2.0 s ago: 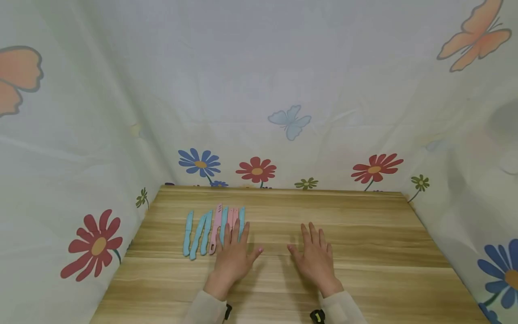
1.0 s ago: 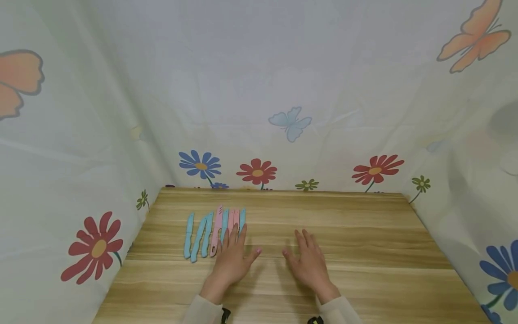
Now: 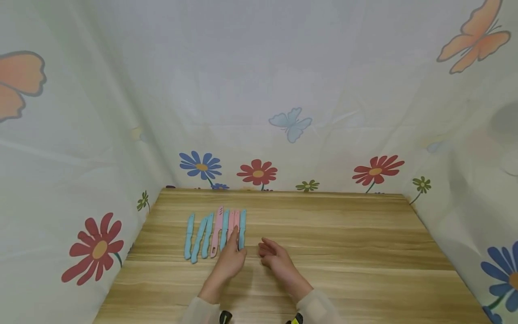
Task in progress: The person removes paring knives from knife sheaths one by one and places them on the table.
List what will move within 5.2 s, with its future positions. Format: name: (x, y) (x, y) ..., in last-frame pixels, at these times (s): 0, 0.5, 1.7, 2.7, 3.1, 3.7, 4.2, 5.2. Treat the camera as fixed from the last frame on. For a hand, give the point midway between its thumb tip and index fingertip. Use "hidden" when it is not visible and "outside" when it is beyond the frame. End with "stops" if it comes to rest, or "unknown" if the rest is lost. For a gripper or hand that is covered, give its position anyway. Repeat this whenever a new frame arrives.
blue-handled paring knife: (242, 238) (242, 238) (246, 239) (249, 243) (255, 245) (265, 250) (271, 255) (281, 264)
blue knife sheath: (243, 221) (243, 221) (245, 223) (247, 225) (252, 224) (263, 229) (272, 233) (281, 241)
left hand: (245, 234) (247, 234) (250, 235) (250, 237) (257, 243) (269, 248) (275, 253) (284, 263)
right hand: (266, 246) (257, 243) (257, 243) (258, 243) (264, 246) (271, 249) (276, 252) (285, 262)

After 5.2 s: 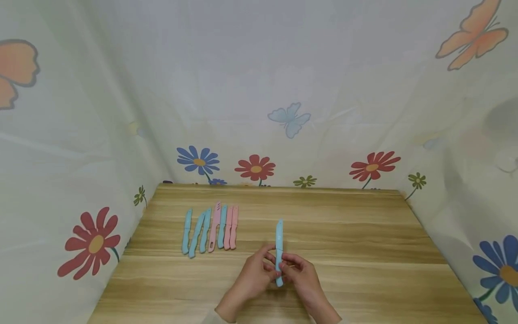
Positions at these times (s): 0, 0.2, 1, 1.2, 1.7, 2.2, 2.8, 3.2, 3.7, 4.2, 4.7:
blue-handled paring knife: (279, 258) (279, 258) (281, 260) (280, 261) (280, 262) (280, 263) (280, 262) (279, 264) (278, 264) (277, 265) (277, 269)
left hand: (282, 257) (282, 258) (280, 246) (280, 238) (282, 234) stops
right hand: (283, 256) (283, 257) (283, 259) (283, 260) (283, 261) (283, 261) (283, 262) (283, 262) (281, 263) (280, 266) (280, 271)

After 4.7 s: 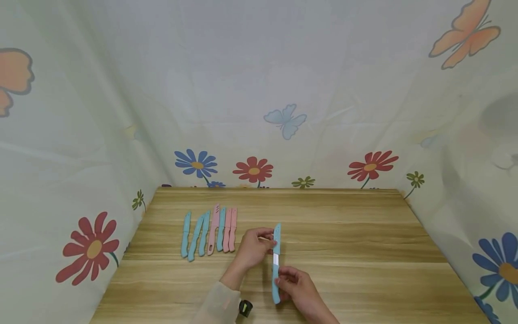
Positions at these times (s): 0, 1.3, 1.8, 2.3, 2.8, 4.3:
blue-handled paring knife: (276, 271) (275, 288) (275, 287) (292, 270) (302, 256) (302, 232)
blue knife sheath: (277, 238) (273, 236) (273, 237) (278, 240) (286, 244) (291, 234)
left hand: (279, 234) (276, 231) (276, 232) (281, 236) (288, 239) (292, 235)
right hand: (279, 272) (278, 290) (279, 289) (295, 272) (305, 257) (307, 233)

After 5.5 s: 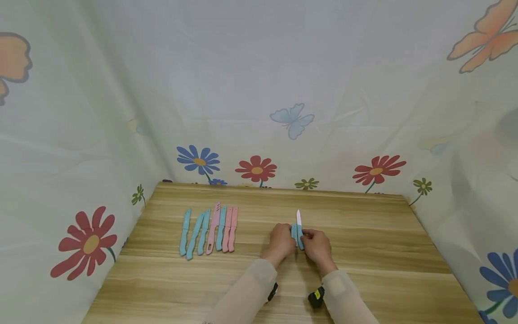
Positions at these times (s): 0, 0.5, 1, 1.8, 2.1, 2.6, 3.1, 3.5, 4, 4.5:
left hand: (295, 236) (290, 234) (284, 237) (270, 243) (260, 243) (243, 240) stops
right hand: (306, 231) (308, 232) (303, 237) (278, 247) (269, 246) (256, 246) (248, 242) stops

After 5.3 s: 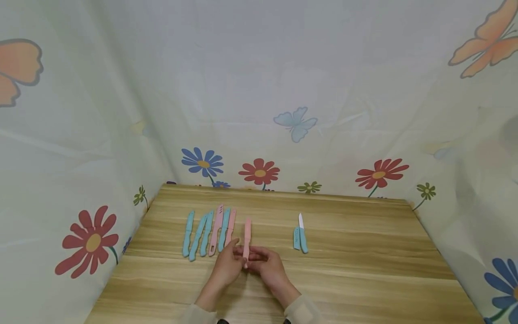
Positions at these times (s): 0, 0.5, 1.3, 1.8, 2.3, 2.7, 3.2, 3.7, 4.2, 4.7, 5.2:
pink-handled paring knife: (247, 248) (254, 253) (267, 267) (273, 268) (275, 268) (275, 268) (275, 268) (277, 274) stops
pink knife sheath: (248, 230) (255, 232) (268, 246) (274, 247) (275, 247) stops
left hand: (247, 246) (257, 259) (272, 274) (277, 275) (279, 274) (279, 275) (279, 274) (281, 280) stops
right hand: (253, 253) (259, 263) (271, 276) (277, 278) (279, 278) (280, 278) (281, 277) (285, 255) (284, 251) (283, 248) (283, 247)

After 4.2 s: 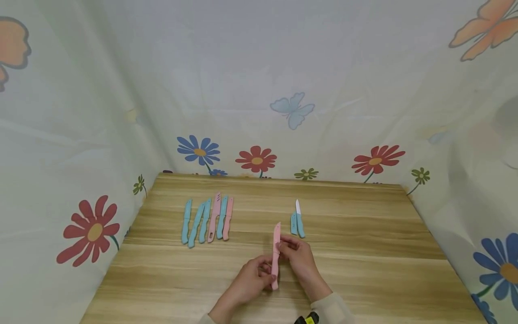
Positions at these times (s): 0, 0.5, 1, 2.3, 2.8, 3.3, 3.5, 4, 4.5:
pink-handled paring knife: (275, 261) (275, 259) (275, 258) (275, 258) (273, 258) (275, 262) (274, 262) (271, 259) (268, 251)
pink knife sheath: (277, 238) (276, 237) (276, 235) (276, 227) (274, 222) (278, 217) (282, 214) stops
left hand: (280, 267) (279, 266) (279, 266) (279, 267) (278, 267) (278, 271) (277, 271) (275, 269) (272, 258)
right hand: (281, 237) (280, 235) (280, 233) (281, 225) (279, 221) (282, 216) (285, 213) stops

